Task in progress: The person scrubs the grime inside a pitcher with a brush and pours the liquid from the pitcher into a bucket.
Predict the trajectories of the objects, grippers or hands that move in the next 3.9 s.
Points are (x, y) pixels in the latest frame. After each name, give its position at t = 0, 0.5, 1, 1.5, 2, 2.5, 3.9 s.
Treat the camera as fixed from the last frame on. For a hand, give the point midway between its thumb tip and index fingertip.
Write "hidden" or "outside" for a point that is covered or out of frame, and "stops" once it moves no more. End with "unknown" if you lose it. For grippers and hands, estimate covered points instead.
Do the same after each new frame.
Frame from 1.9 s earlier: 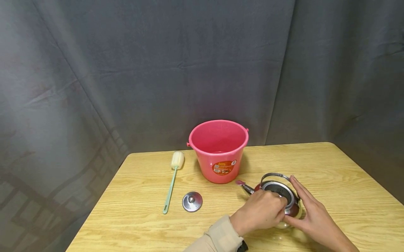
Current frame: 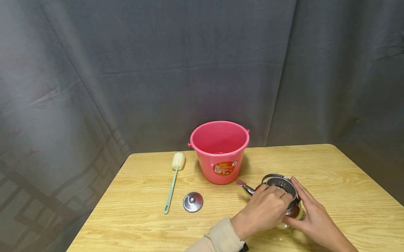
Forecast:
round metal tea strainer: (280, 190) (279, 189) (274, 185) (269, 184) (262, 183) (255, 183) (232, 185)
left hand: (293, 207) (292, 206) (286, 201) (280, 199) (273, 199) (267, 200) (243, 200)

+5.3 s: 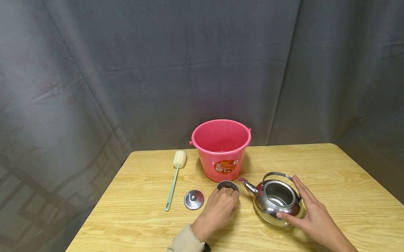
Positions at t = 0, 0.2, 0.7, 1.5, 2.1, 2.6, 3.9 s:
left hand: (237, 204) (236, 204) (236, 205) (234, 205) (233, 207) (233, 209) (179, 190)

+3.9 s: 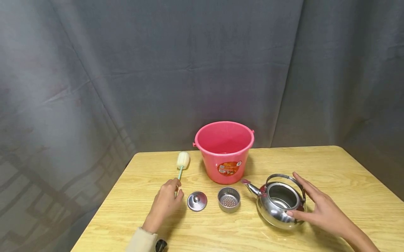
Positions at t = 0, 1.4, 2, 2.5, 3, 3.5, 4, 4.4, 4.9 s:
sponge brush with green handle: (179, 176) (179, 177) (178, 176) (179, 176) (178, 176) (176, 175) (175, 174) (171, 173) (170, 173)
left hand: (182, 192) (175, 200) (175, 197) (175, 193) (175, 188) (173, 185) (172, 183) (167, 183) (165, 186)

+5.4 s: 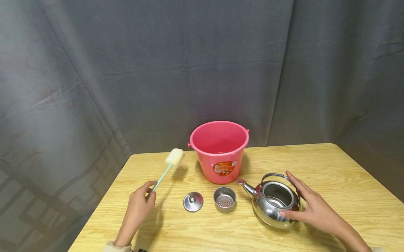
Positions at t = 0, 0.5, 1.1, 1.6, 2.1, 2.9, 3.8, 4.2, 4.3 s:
sponge brush with green handle: (163, 176) (159, 180) (152, 179) (148, 176) (156, 173) (177, 170) (204, 173) (213, 176) (216, 177)
left hand: (156, 190) (150, 198) (139, 199) (134, 196) (141, 193) (160, 190) (186, 190) (195, 192) (197, 192)

